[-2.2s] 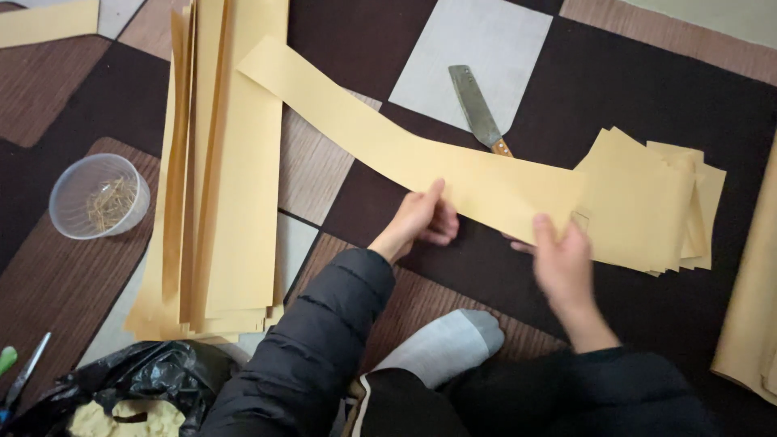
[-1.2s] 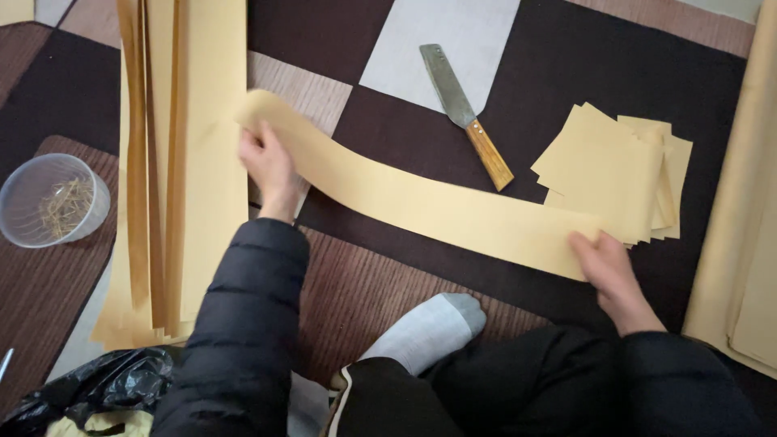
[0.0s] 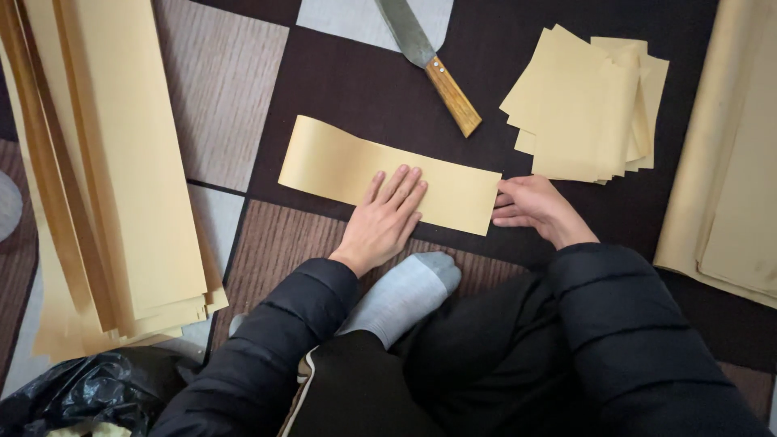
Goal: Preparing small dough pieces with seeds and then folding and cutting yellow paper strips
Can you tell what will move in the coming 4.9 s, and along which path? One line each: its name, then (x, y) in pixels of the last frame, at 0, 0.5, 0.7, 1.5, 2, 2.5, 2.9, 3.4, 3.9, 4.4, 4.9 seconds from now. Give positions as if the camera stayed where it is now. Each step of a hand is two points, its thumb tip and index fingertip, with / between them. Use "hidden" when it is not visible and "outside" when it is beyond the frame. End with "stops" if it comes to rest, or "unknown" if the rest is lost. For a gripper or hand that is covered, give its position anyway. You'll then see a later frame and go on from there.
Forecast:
yellow paper strip: (391, 177) (387, 177) (388, 178) (388, 177) (388, 177) (400, 188) (399, 188) (399, 188) (400, 190) (412, 191) (442, 203)
left hand: (420, 214)/(426, 179) (419, 215)/(425, 179) (420, 215)/(425, 179) (419, 215)/(425, 179) (420, 215)/(426, 180) (421, 217)/(423, 180) (422, 219)/(423, 180) (423, 218)/(423, 181) (420, 219)/(425, 181) (372, 196)/(368, 154) (371, 197)/(368, 156)
right hand: (501, 182)/(501, 187) (486, 197)/(489, 202) (487, 198)/(489, 203) (486, 198)/(489, 204) (488, 199)/(491, 205) (500, 205)/(504, 212) (501, 206)/(502, 211) (499, 205)/(502, 211) (497, 208)/(503, 213) (508, 210)/(512, 216) (542, 225)/(542, 227)

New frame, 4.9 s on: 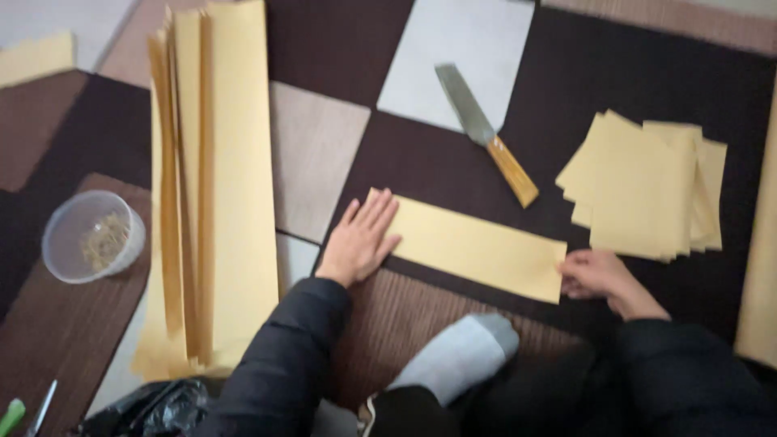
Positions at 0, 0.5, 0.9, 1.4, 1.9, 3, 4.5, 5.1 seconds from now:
yellow paper strip: (464, 245) (494, 249) (515, 236) (540, 232) (501, 239) (513, 249) (509, 250) (502, 248)
knife with wooden handle: (484, 132) (484, 132) (484, 132) (484, 132) (484, 132) (484, 132) (484, 132) (468, 134)
left hand: (398, 237)/(397, 201) (406, 240)/(402, 204) (409, 236)/(404, 200) (428, 230)/(421, 193) (431, 239)/(425, 198) (416, 295)/(425, 258) (406, 272)/(410, 241) (398, 263)/(402, 239)
right hand: (560, 269)/(560, 272) (594, 267)/(590, 276) (620, 247)/(622, 251) (649, 239)/(651, 246) (502, 215)/(497, 196) (430, 238)/(421, 220) (419, 228)/(413, 206) (502, 205)/(515, 177)

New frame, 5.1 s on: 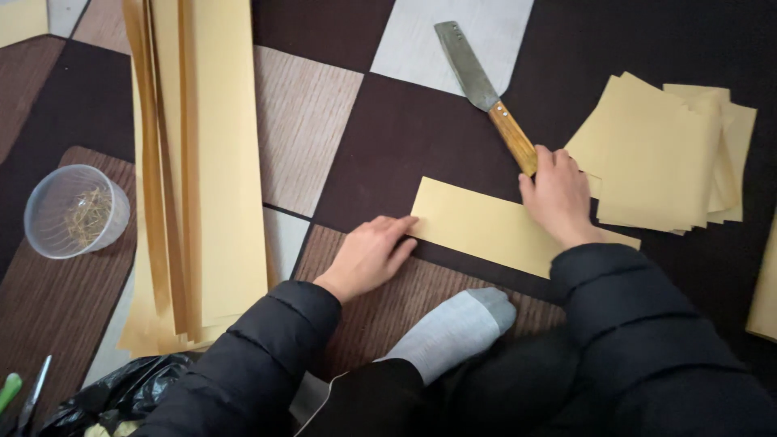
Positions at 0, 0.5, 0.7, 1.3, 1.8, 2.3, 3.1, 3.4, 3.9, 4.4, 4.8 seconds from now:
yellow paper strip: (522, 233) (522, 219) (522, 219) (526, 212) (533, 241) (544, 245) (521, 244) (530, 231) (536, 214) (543, 210) (548, 209)
knife with wooden handle: (488, 102) (426, 126) (390, 109) (343, 135) (343, 135) (343, 135) (343, 135) (343, 135) (326, 149) (364, 190) (373, 193)
left hand: (409, 246)/(413, 220) (410, 147)/(417, 151) (388, 165)/(381, 148) (381, 197)/(379, 169) (425, 195)/(418, 196) (443, 213)/(433, 206) (447, 184)/(446, 186) (385, 178)/(371, 156) (326, 182)/(306, 164) (347, 221)/(328, 197) (353, 224)/(338, 199)
right hand: (524, 179)/(540, 149) (428, 199)/(417, 203) (420, 210)/(425, 211) (471, 203)/(481, 163) (470, 208)/(481, 191) (466, 224)/(468, 181) (496, 224)/(502, 222) (510, 209)/(514, 207) (534, 184)/(532, 187) (544, 174)/(538, 180) (555, 165)/(546, 168)

